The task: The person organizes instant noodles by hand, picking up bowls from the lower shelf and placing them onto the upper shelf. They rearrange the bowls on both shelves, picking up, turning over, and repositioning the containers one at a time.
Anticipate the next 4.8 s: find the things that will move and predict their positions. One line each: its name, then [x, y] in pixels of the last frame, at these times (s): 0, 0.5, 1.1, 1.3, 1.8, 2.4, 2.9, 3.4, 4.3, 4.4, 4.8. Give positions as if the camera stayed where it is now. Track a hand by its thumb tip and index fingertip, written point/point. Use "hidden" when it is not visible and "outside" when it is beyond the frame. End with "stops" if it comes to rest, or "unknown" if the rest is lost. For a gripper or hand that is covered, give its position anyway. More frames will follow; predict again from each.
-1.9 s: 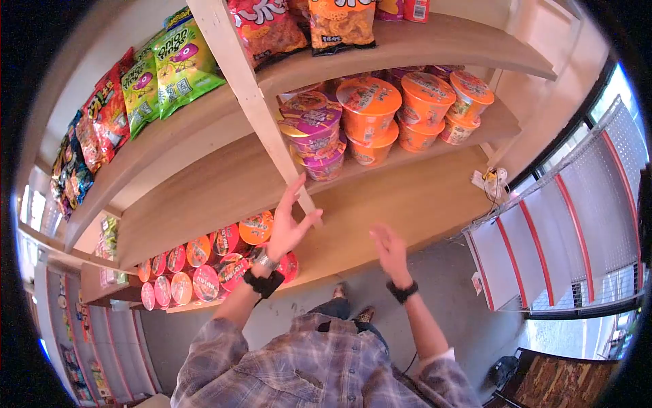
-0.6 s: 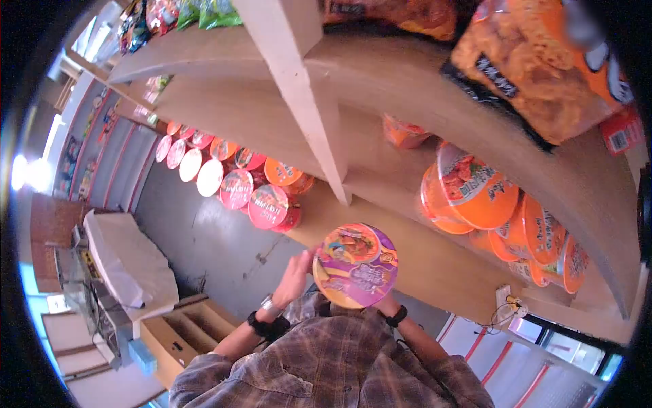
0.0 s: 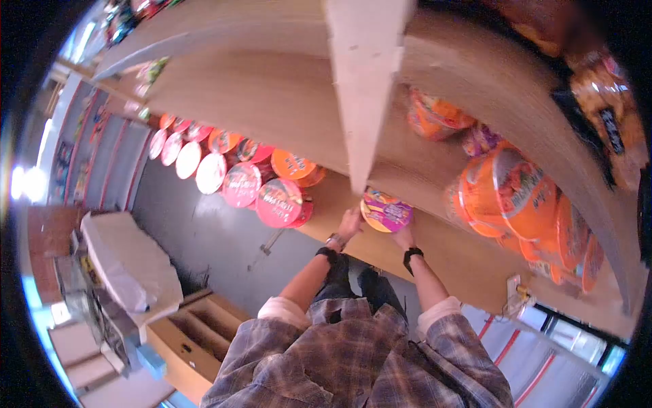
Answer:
stack of orange noodle bowls: [504, 194] [504, 194] [468, 295] [422, 291] [372, 254] [376, 247] stops
stack of orange noodle bowls: [558, 237] [558, 237] [558, 237] [558, 237] [558, 237] [558, 237] [558, 233] [467, 296] [439, 231] stops
left hand: [363, 208]/[366, 203] [429, 225]/[430, 205] [433, 307]/[449, 255] [406, 308]/[414, 278] [361, 262]/[360, 245] [341, 292]/[344, 274] [525, 218]/[524, 203] [424, 292]/[423, 272] [437, 260]/[437, 256] [480, 283]/[477, 272] [560, 261]/[555, 241]
right hand: [383, 227]/[390, 210] [452, 253]/[491, 241] [417, 298]/[450, 276] [400, 304]/[427, 282] [371, 265]/[381, 248] [433, 283]/[453, 273] [513, 255]/[544, 246] [445, 308]/[465, 286] [456, 264]/[461, 259] [493, 286]/[495, 282] [563, 284]/[565, 268]

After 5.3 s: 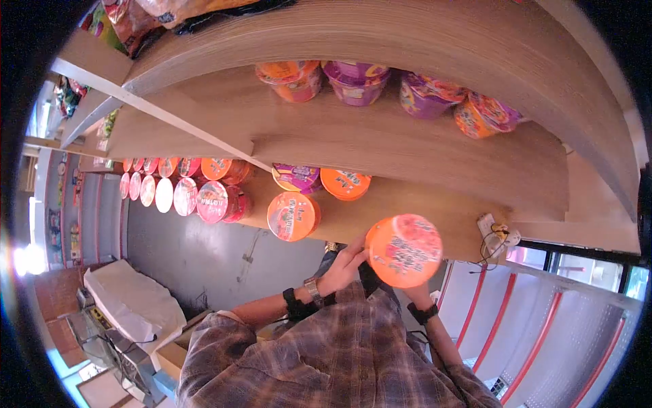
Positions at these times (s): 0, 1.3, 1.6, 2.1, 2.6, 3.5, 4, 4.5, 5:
stack of orange noodle bowls: [404, 250] [344, 223] stops
stack of purple and orange noodle bowls: [487, 115] [498, 117] [514, 139] [435, 264] [403, 208] [393, 189] stops
stack of purple noodle bowls: [431, 96] [431, 96] [431, 96] [431, 96] [431, 96] [439, 91] [475, 182] [410, 247] [398, 227]
left hand: [367, 253]/[370, 231] [489, 129]/[479, 99] [486, 172]/[481, 130] [390, 273]/[395, 234] [386, 242]/[383, 232] [447, 115]/[409, 66] [463, 242]/[431, 164] [406, 261]/[403, 238] [393, 244]/[374, 231]
right hand: [391, 267]/[404, 248] [482, 135]/[516, 103] [485, 159]/[514, 132] [418, 278]/[429, 263] [401, 225]/[405, 215] [461, 96]/[460, 85] [465, 227]/[480, 199] [409, 265]/[424, 243] [405, 247]/[406, 230]

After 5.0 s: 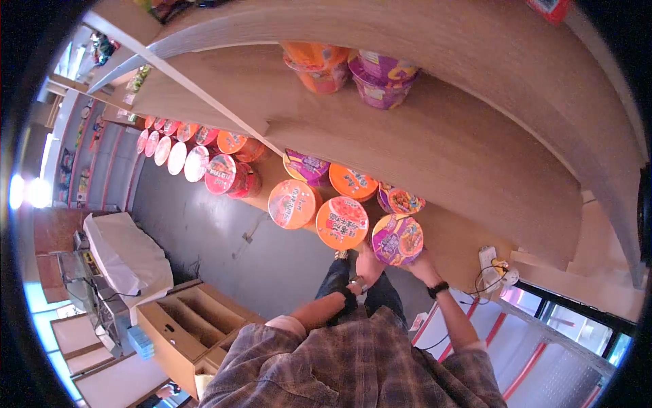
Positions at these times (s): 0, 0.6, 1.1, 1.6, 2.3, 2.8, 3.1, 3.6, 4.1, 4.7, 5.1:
stack of purple noodle bowls: [384, 80] [378, 71] [399, 93] [471, 279] [446, 221] stops
stack of orange noodle bowls: [318, 66] [318, 66] [318, 66] [318, 66] [318, 66] [318, 66] [315, 63] [329, 61] [321, 72] [414, 254] [440, 270]
left hand: [389, 256]/[373, 238] [368, 288]/[363, 268] [321, 275]/[320, 258] [351, 272]/[349, 263] [317, 281]/[311, 285] [282, 195]/[276, 198] [324, 78]/[268, 57] [341, 67]/[290, 40] [342, 82]/[310, 59] [414, 303]/[415, 269] [438, 286]/[433, 260]
right hand: [400, 261]/[404, 244] [368, 101]/[391, 66] [388, 128]/[423, 86] [424, 307]/[437, 291] [426, 222]/[455, 213] [431, 259]/[445, 244] [427, 294]/[436, 284] [400, 330]/[404, 326] [416, 326]/[428, 318] [458, 320]/[488, 284] [450, 281]/[452, 271]

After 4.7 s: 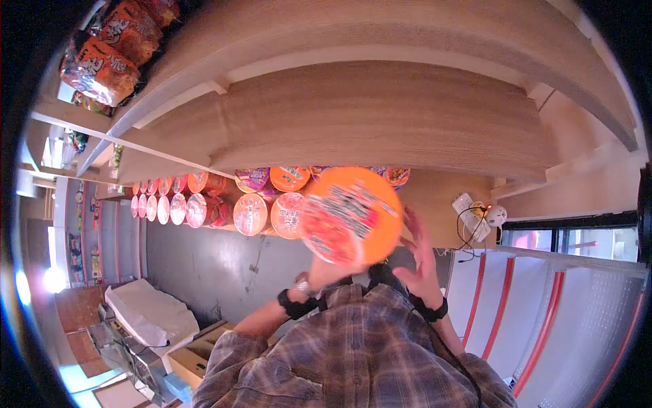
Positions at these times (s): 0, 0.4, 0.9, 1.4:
stack of orange noodle bowls: [350, 217] [407, 231] [398, 224] [416, 202]
left hand: [363, 263]/[352, 230] [404, 246]/[390, 222] [390, 247]/[383, 244] [272, 317]/[273, 318]
right hand: [394, 262]/[418, 216] [420, 238]/[421, 228] [403, 236]/[406, 226] [418, 241]/[414, 245]

